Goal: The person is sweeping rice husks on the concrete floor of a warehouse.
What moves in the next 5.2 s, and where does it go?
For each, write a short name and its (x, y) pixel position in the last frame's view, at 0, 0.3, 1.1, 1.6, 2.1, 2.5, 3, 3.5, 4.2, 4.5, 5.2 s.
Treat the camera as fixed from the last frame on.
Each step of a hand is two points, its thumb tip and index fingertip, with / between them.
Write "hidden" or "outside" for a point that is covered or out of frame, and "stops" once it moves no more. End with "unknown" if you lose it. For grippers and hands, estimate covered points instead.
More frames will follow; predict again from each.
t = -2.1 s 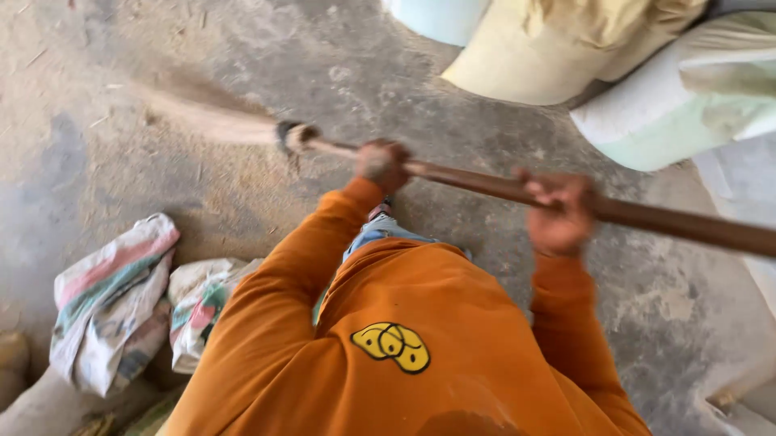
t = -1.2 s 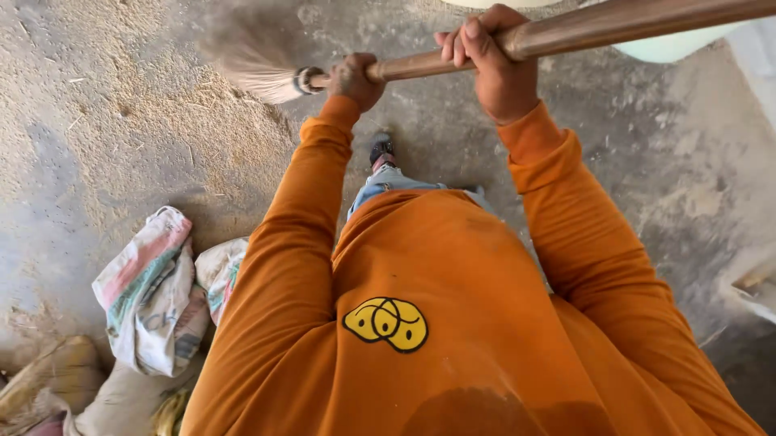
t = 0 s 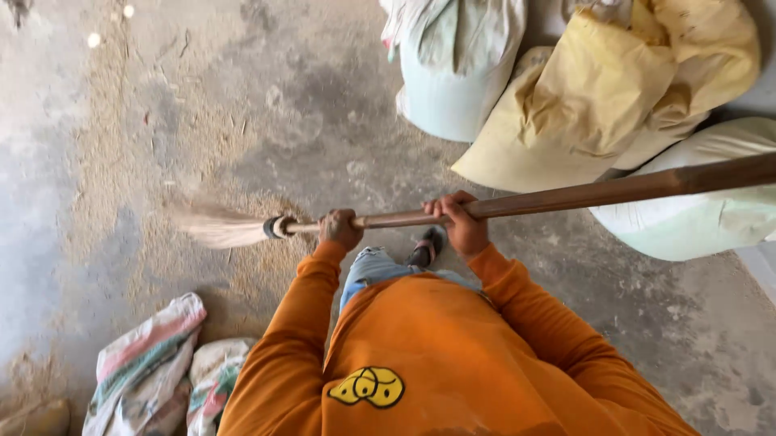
long bamboo-handled straw broom: (382, 220) (456, 191) (315, 156) (384, 119) (316, 82) (322, 37) (389, 14) (250, 44) outside outside outside
left hand: (364, 219)/(356, 222) (448, 193)/(438, 193) (324, 167)/(323, 168) (398, 133)/(399, 131) (325, 103)/(324, 106) (335, 70)/(328, 73) (396, 48)/(397, 48) (269, 75)/(264, 78) (340, 19)/(335, 22) (321, 22)/(317, 26) (271, 4)/(268, 11)
right hand: (447, 201)/(448, 212) (604, 197)/(594, 201) (329, 130)/(334, 138) (428, 126)/(426, 144) (333, 26)/(335, 33) outside outside outside outside outside outside

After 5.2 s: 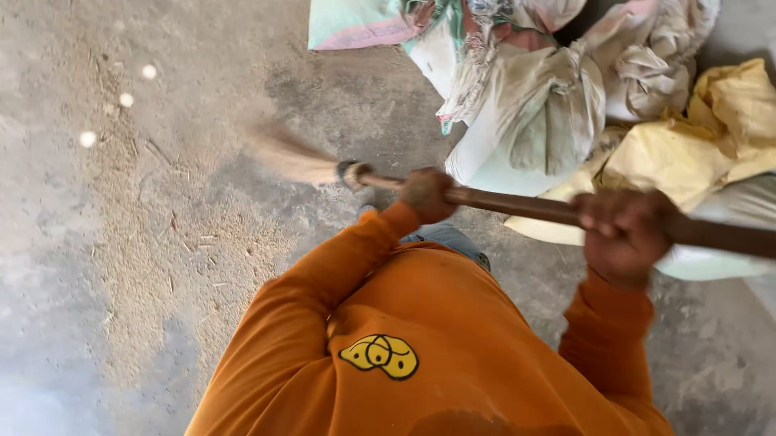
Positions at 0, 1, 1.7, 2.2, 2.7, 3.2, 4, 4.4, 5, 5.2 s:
long bamboo-handled straw broom: (473, 197) (384, 123) (400, 28) (279, 68) outside outside outside outside outside outside
left hand: (457, 200)/(447, 201) (369, 136)/(362, 139) (404, 46)/(392, 48) (282, 92)/(277, 96) outside (272, 39)/(269, 45) outside outside outside outside
right hand: (640, 214)/(625, 229) (458, 63)/(461, 74) outside outside outside outside outside outside outside outside

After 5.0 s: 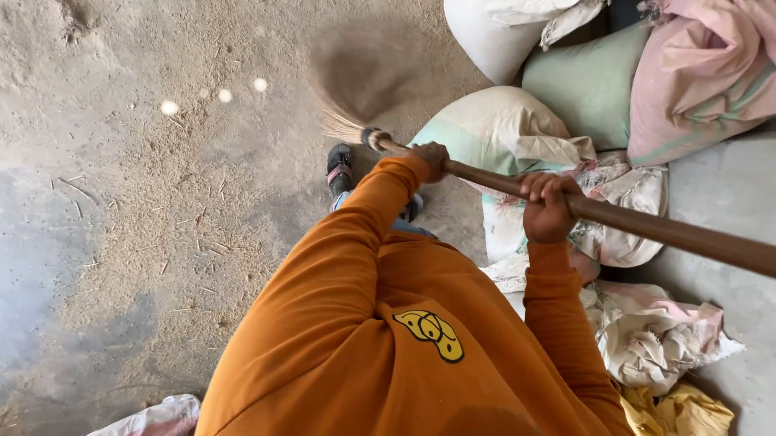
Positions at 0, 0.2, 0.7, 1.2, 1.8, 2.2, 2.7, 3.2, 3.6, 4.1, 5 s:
long bamboo-handled straw broom: (467, 172) (482, 178) (543, 195) (449, 197) (531, 183) (418, 130) (383, 115) (499, 53) (403, 15) outside outside
left hand: (445, 171)/(441, 169) (461, 174)/(454, 173) (524, 190)/(520, 184) (430, 193)/(424, 189) (520, 181)/(524, 170) (408, 138)/(408, 139) (372, 128)/(364, 125) (496, 71)/(491, 70) (378, 50)/(376, 48) outside outside
right hand: (555, 189)/(551, 195) (620, 213)/(605, 223) (623, 235)/(618, 243) (518, 221)/(513, 223) (619, 245)/(619, 249) (457, 119)/(455, 128) (515, 105)/(504, 122) (551, 36)/(548, 42) outside outside outside

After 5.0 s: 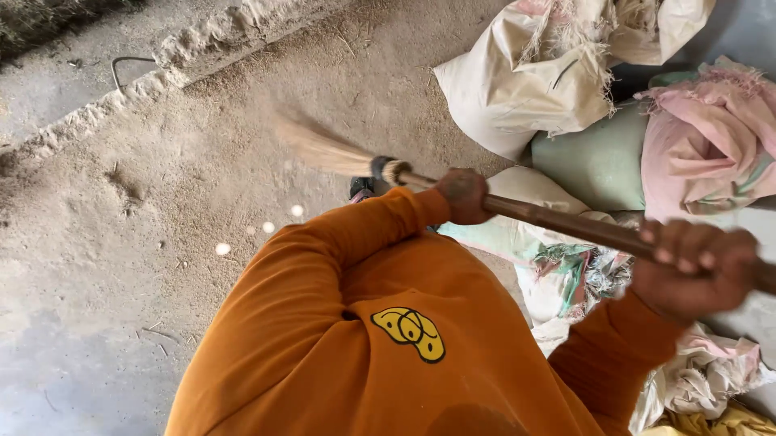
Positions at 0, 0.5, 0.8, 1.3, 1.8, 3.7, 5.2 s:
long bamboo-handled straw broom: (503, 206) (493, 163) (466, 183) (583, 99) (523, 55) (597, 19) (353, 88)
left hand: (497, 213)/(478, 206) (476, 162)/(469, 162) (456, 196)/(447, 191) (562, 105)/(559, 98) (488, 76)/(480, 78) (581, 36)/(573, 28) (360, 107)/(357, 107)
right hand: (750, 256)/(701, 271) (575, 184)/(562, 194) (660, 183)/(616, 207) (764, 136)/(754, 136) (659, 1)/(641, 23) outside (412, 3)/(420, 16)

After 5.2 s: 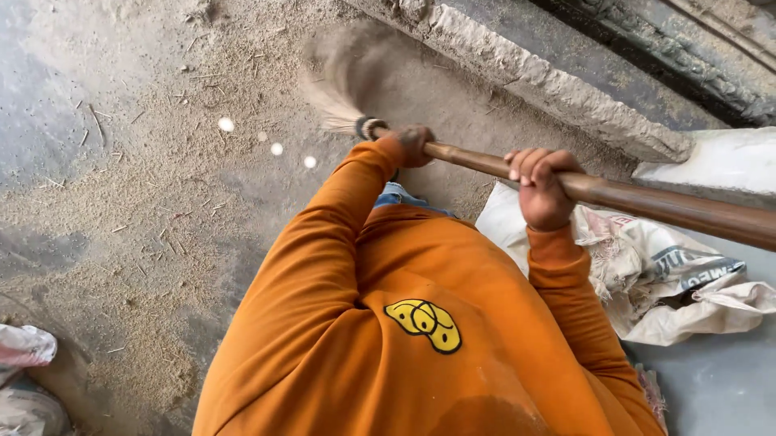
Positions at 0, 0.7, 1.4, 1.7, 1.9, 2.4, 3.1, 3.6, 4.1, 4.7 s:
long bamboo-handled straw broom: (449, 154) (537, 247) (313, 77) (324, 79) (356, 42) (309, 34) outside outside outside outside
left hand: (433, 161)/(430, 158) (514, 242)/(512, 232) (329, 98)/(327, 94) (348, 89)/(334, 94) (377, 54)/(375, 53) (321, 59)/(317, 59) outside outside outside outside
right hand: (548, 172)/(542, 181) (717, 380)/(673, 370) (350, 41)/(359, 60) (493, 65)/(467, 87) (435, 32)/(436, 64) outside outside outside outside outside

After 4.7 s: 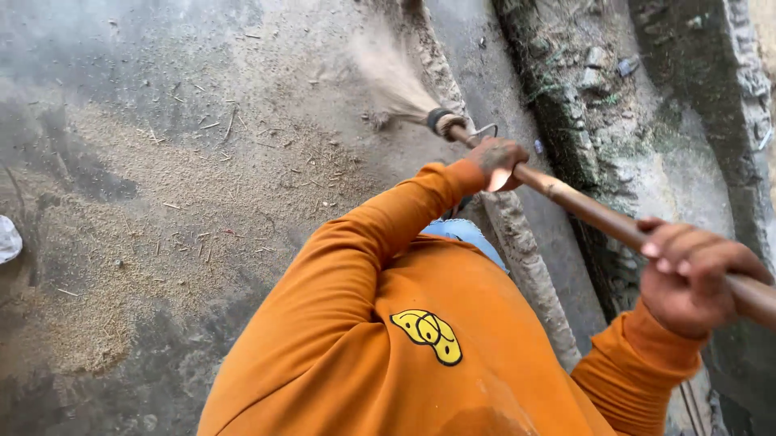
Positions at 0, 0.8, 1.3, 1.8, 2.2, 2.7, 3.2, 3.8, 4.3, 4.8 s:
long bamboo-handled straw broom: (537, 180) (471, 146) (478, 179) (487, 76) (491, 184) (457, 149) (444, 140) (356, 271) (288, 216) (284, 315)
left hand: (518, 179)/(512, 170) (446, 153)/(441, 159) (469, 180)/(468, 182) (461, 69)/(459, 67) (460, 171)/(457, 186) (442, 150)/(437, 153) (411, 123)/(398, 122) (363, 252)/(361, 253) (306, 168)/(301, 170) (300, 297)/(299, 300)
right hand: (705, 258)/(677, 269) (644, 64)/(631, 77) (521, 107)/(535, 109) (660, 14)/(666, 19) (644, 133)/(650, 121) (514, 124)/(525, 125) (596, 162)/(601, 143) (360, 272)/(374, 266) (297, 318)/(317, 293) (263, 318)/(274, 300)

